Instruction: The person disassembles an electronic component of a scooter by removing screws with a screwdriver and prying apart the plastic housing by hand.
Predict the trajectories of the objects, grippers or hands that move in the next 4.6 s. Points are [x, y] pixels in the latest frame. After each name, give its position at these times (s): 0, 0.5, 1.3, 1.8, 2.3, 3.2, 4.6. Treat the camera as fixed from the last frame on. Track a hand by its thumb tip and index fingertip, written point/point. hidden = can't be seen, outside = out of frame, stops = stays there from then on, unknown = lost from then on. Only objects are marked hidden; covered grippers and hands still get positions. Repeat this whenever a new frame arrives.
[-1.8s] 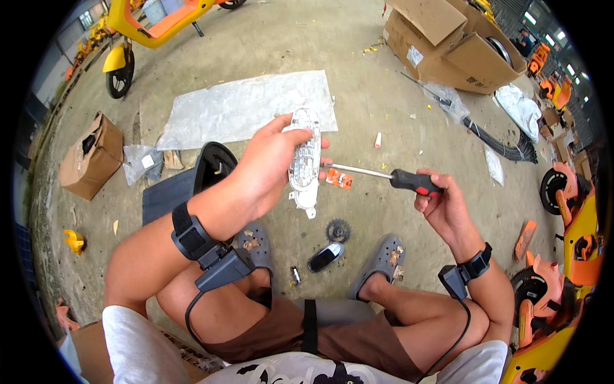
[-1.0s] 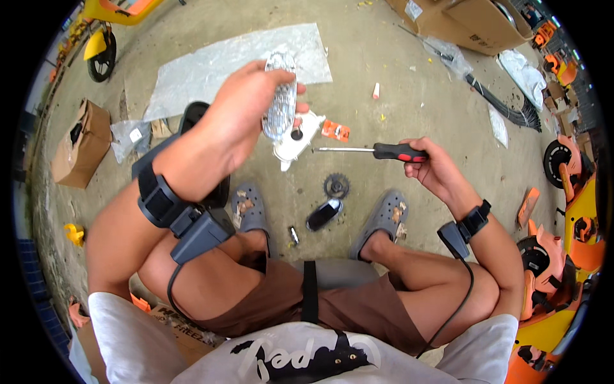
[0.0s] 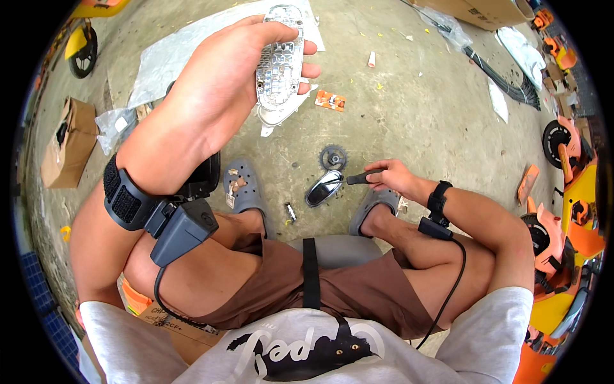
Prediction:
oval clear LED light module: [280, 58] [283, 61] [323, 87] [337, 89] [300, 82] [321, 76] [284, 66]
white plastic light housing: [280, 108] [312, 112] [355, 137] [341, 133] [351, 109] [333, 126] [360, 112]
screwdriver with black and red handle: [349, 180] [367, 156] [420, 154] stops
left hand: [293, 25]/[304, 30] [297, 31]/[309, 32] [366, 80]/[357, 60] [354, 79]/[356, 77] [333, 80]/[319, 53] [372, 81]/[359, 47] [321, 39]/[313, 36]
right hand: [369, 175]/[365, 171] [390, 146]/[388, 150] [366, 124]/[357, 117] [373, 107]/[366, 105] [393, 87]/[382, 89] [382, 121]/[364, 112] [361, 123]/[361, 128]

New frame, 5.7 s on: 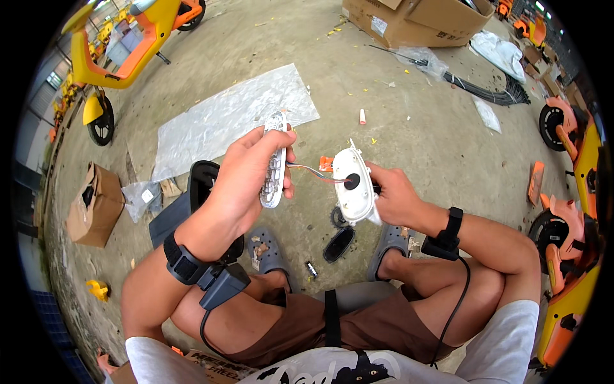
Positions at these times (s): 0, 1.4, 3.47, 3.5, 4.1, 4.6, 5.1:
oval clear LED light module: [274, 160] [275, 161] [295, 174] [295, 174] [295, 171] [298, 178] [302, 183]
white plastic light housing: [353, 184] [333, 194] [332, 193] [331, 192] [333, 187] [332, 193] [333, 194]
left hand: [290, 135]/[294, 134] [294, 136]/[297, 134] [327, 163]/[319, 152] [327, 165]/[319, 151] [310, 157]/[317, 146] [314, 165]/[320, 157] [319, 168]/[324, 169]
right hand: [355, 192]/[350, 167] [352, 207]/[331, 179] [341, 202]/[336, 198] [341, 201]/[337, 198] [340, 192]/[333, 199] [340, 196]/[339, 204] [342, 201]/[339, 203]

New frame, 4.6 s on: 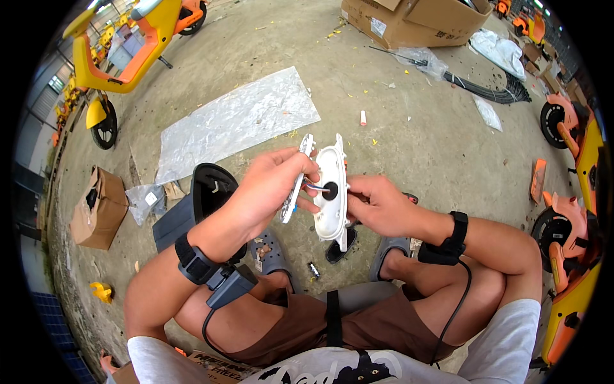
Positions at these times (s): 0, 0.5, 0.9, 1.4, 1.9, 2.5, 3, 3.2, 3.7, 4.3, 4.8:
oval clear LED light module: [297, 179] [302, 183] [303, 183] [307, 187] [310, 188] [319, 191] [338, 174] [344, 171] [360, 160] [351, 131] [340, 160]
white plastic light housing: [332, 193] [332, 194] [322, 192] [326, 196] [322, 192] [321, 198] [343, 171] [348, 169] [364, 151] [353, 131] [342, 160]
left hand: [312, 165]/[319, 157] [318, 168]/[323, 169] [321, 167]/[325, 168] [328, 175]/[332, 172] [328, 170]/[333, 178] [345, 205]/[342, 203] [351, 201]/[332, 143] [344, 186]/[345, 175] [357, 182]/[352, 173] [355, 157]/[358, 146] [336, 142]/[337, 147]
right hand: [340, 195]/[339, 203] [341, 201]/[339, 203] [332, 198]/[337, 203] [333, 202]/[333, 192] [336, 196]/[334, 178] [335, 212]/[330, 207] [346, 182]/[338, 180] [359, 171]/[347, 167] [375, 162]/[374, 143] [365, 107]/[361, 103] [355, 126]/[351, 127]

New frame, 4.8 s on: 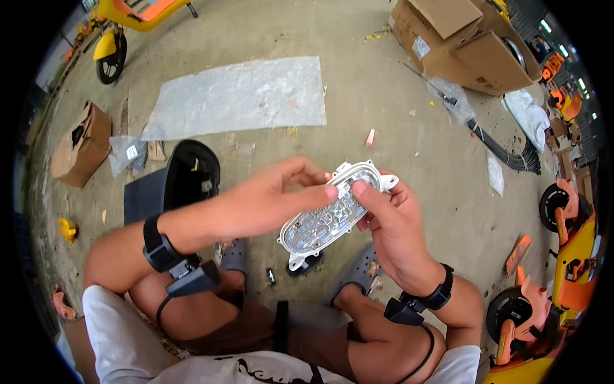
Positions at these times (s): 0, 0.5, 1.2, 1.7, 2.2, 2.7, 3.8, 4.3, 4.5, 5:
oval clear LED light module: [329, 212] [323, 228] [282, 208] [309, 194] [335, 214] [323, 205] [287, 198] [283, 204] [283, 204] [292, 189]
white plastic light housing: [331, 213] [328, 220] [285, 207] [311, 197] [337, 216] [324, 207] [288, 200] [284, 206] [284, 206] [293, 191]
screwdriver with black and red handle: [371, 223] [371, 223] [371, 223] [371, 223] [371, 223] [371, 223] [330, 236] [317, 247] stops
left hand: [332, 194]/[331, 192] [326, 226]/[341, 205] [272, 196]/[284, 180] [314, 183]/[320, 172] [339, 202]/[345, 202] [332, 195]/[335, 191] [301, 178]/[294, 193] [286, 199]/[297, 202] [287, 195]/[298, 195] [288, 177]/[295, 185]
right hand: [361, 181]/[356, 173] [338, 222]/[340, 200] [299, 194]/[296, 181] [321, 180]/[312, 192] [349, 200]/[336, 217] [395, 183]/[383, 187] [342, 245]/[344, 234] [327, 256]/[329, 242] stops

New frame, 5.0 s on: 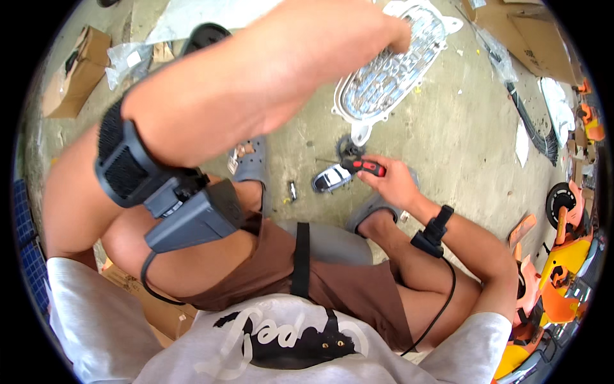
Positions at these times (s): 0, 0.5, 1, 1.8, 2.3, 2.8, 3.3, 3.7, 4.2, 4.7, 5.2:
oval clear LED light module: [390, 64] outside outside [371, 10] [366, 8] [364, 8] [366, 7] [366, 8] [365, 11] [365, 13] [370, 13]
white plastic light housing: [391, 67] outside outside [373, 15] [368, 13] [366, 12] [368, 11] [367, 12] [366, 16] [366, 17] [372, 17]
screwdriver with black and red handle: [346, 164] [390, 129] [465, 125] [486, 120] [489, 119] [486, 127] [480, 115] [477, 116] [472, 112] [478, 111] [485, 109]
left hand: [394, 47]/[392, 62] outside outside outside outside outside outside outside outside outside/[369, 2] outside/[376, 3]
right hand: [362, 177]/[364, 162] [439, 151]/[430, 128] [526, 161]/[492, 140] [542, 160]/[510, 139] [543, 172]/[514, 141] [540, 180]/[513, 144] [537, 155]/[505, 135] [536, 152]/[503, 137] [529, 152]/[497, 131] [532, 165]/[507, 131] [537, 158]/[504, 131]

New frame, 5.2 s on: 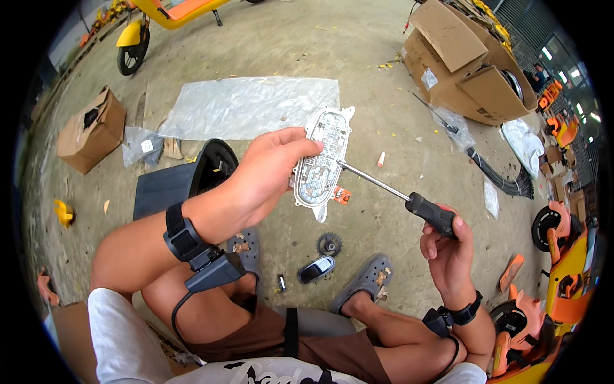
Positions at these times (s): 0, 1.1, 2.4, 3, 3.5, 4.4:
oval clear LED light module: [321, 157] [328, 172] stops
white plastic light housing: [322, 160] [329, 175] stops
left hand: [320, 143]/[325, 149] [328, 156]/[339, 161] stops
right hand: [461, 215]/[434, 206] [460, 212]/[437, 203] [442, 226]/[445, 200] [438, 227]/[444, 200] [439, 229]/[443, 201] [445, 224]/[439, 200]

